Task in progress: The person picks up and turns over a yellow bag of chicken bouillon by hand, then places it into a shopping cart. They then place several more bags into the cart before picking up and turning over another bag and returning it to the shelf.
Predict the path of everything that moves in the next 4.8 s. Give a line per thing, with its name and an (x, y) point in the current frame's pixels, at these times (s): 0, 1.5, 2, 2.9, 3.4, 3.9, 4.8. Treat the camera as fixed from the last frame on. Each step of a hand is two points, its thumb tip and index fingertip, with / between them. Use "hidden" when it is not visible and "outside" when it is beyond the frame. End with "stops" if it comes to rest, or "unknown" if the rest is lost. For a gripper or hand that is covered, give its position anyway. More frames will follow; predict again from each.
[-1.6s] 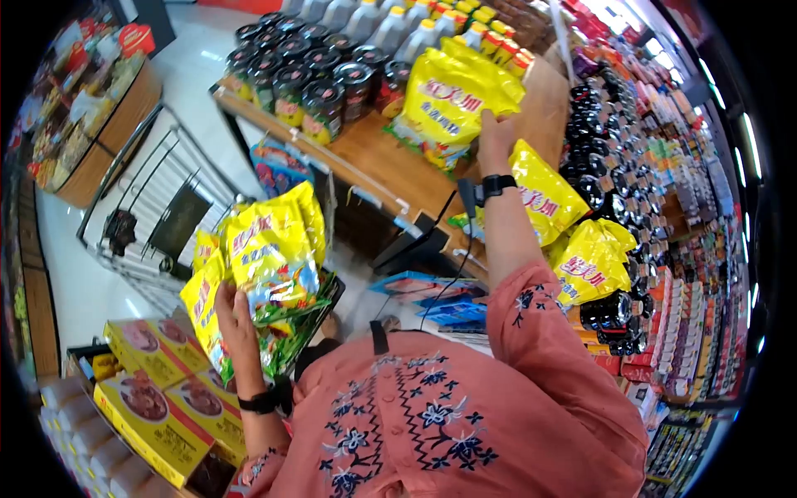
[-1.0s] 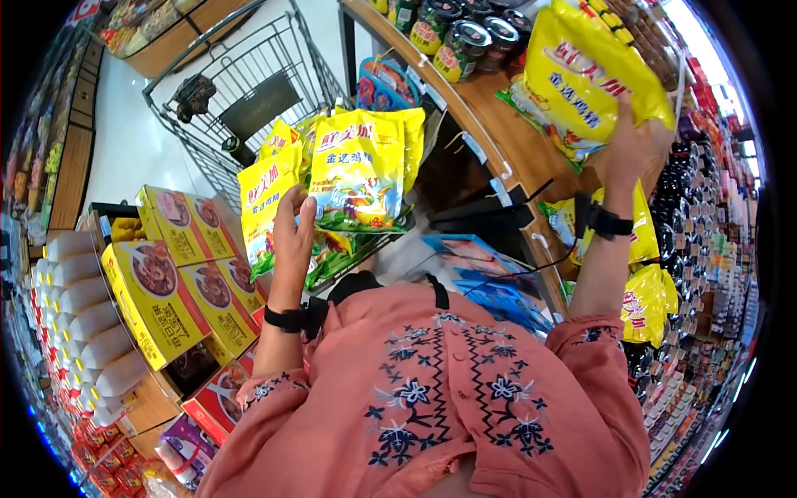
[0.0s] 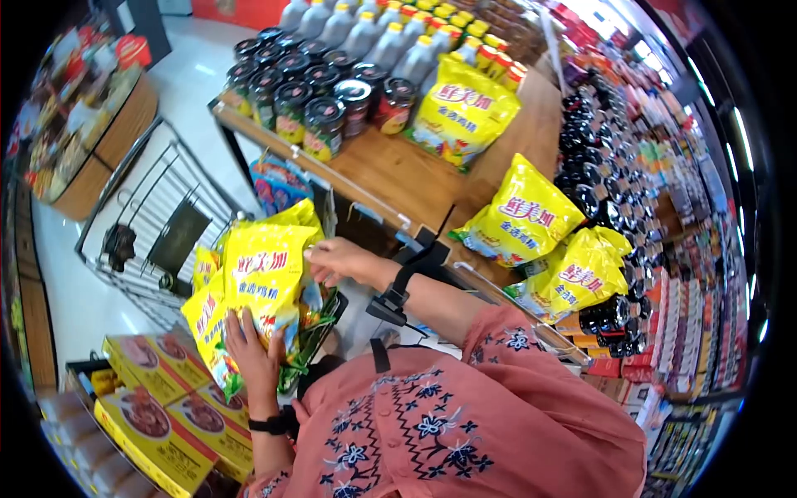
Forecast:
yellow chicken bouillon bag: (265, 284) (266, 266) stops
yellow chicken bouillon bag: (462, 113) (362, 192) (257, 318) (249, 332) stops
yellow chicken bouillon bag: (575, 280) (575, 280) (575, 280) (575, 280) (575, 280) (575, 280) (595, 290)
left hand: (273, 333)/(243, 311) (228, 326)/(230, 309) (212, 354)/(205, 354) (207, 360)/(201, 357) (216, 358)/(192, 350) (223, 350)/(192, 340) (576, 279)/(568, 269)
right hand: (311, 249)/(312, 258) (419, 122)/(403, 114) (275, 280)/(278, 286) (264, 302)/(273, 308) (272, 315)/(286, 314) (361, 295)/(368, 306) (579, 332)/(570, 335)

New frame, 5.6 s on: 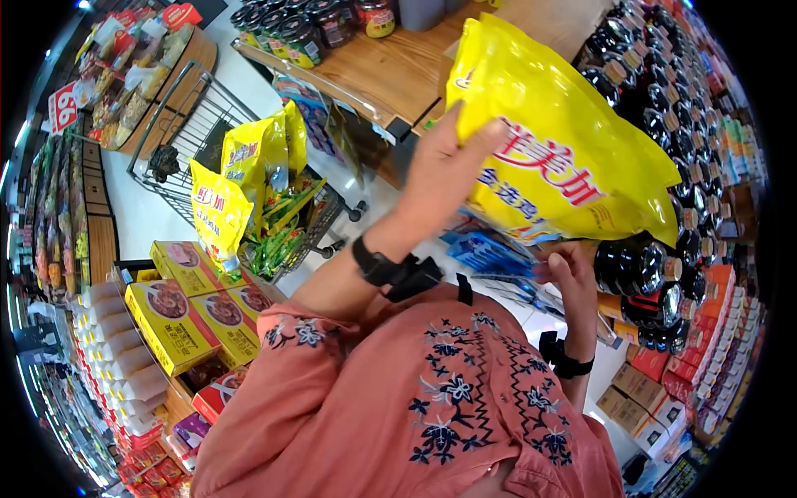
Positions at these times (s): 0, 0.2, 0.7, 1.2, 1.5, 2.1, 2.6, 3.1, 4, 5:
yellow chicken bouillon bag: (542, 156) (403, 114) (196, 102) (136, 131) (168, 140) hidden hidden hidden hidden hidden
yellow chicken bouillon bag: (502, 103) (502, 103) (502, 103) (502, 103) (502, 103) (502, 103) (502, 103) (502, 103) (496, 129) (416, 112)
left hand: (502, 128)/(505, 115) (354, 88)/(368, 73) (149, 115)/(164, 104) (95, 135)/(103, 128) (151, 132)/(155, 135) (220, 181)/(223, 180) (191, 159)/(197, 154) (337, 30)/outside (486, 93)/(479, 77) (323, 78)/(331, 58)
right hand: (554, 255)/(550, 250) (498, 221)/(501, 179) (256, 119)/(267, 119) (173, 105)/(178, 97) (239, 97)/(246, 96) (306, 138)/(309, 142) (338, 141)/(340, 143) (496, 147)/(492, 143) (564, 182)/(575, 162) (459, 133)/(449, 123)

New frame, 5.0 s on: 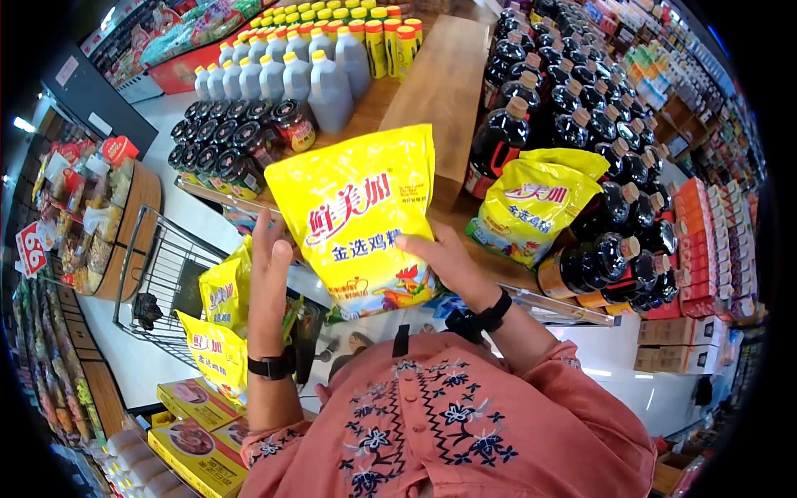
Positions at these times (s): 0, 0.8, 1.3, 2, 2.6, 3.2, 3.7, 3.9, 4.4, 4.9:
yellow chicken bouillon bag: (361, 224) (393, 228) (374, 199) (311, 134) (345, 105) (364, 97) (378, 79) (382, 78) (388, 69) (393, 66)
left hand: (280, 242)/(276, 208) (375, 276)/(362, 252) (336, 219)/(336, 207) (275, 148)/(279, 139) (318, 109)/(320, 107) (337, 127)/(351, 133) (362, 109)/(366, 115) (369, 108)/(369, 113) (374, 95)/(371, 97) (376, 99)/(374, 97)
right hand: (403, 242)/(392, 232) (432, 260)/(421, 228) (391, 225)/(389, 205) (339, 103)/(342, 103) (355, 101)/(350, 106) (363, 91)/(359, 98) (387, 76)/(386, 82) (394, 74)/(392, 81) (399, 69)/(398, 74) (393, 71)/(394, 77)

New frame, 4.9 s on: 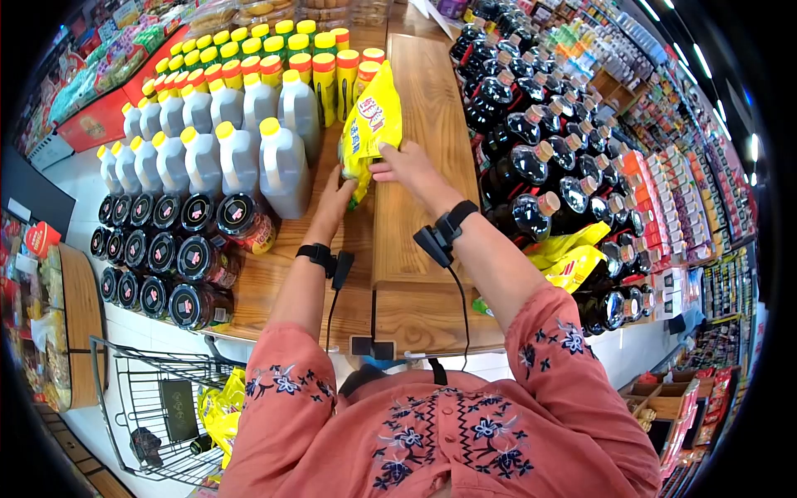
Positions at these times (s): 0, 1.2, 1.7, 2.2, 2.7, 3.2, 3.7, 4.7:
yellow chicken bouillon bag: (370, 128) (320, 242) (321, 219) (312, 199) stops
left hand: (354, 178)/(341, 166) (351, 292)/(311, 272) (349, 284)/(307, 265) (345, 253)/(317, 244) (337, 258)/(325, 245) (340, 257)/(332, 246) (336, 386)/(341, 385) outside
right hand: (380, 144)/(376, 146) (344, 289)/(337, 288) (367, 219)/(358, 216) (360, 175)/(356, 166) (366, 192)/(361, 188) (380, 185)/(381, 173) (398, 349)/(388, 346) (350, 452)/(347, 448)

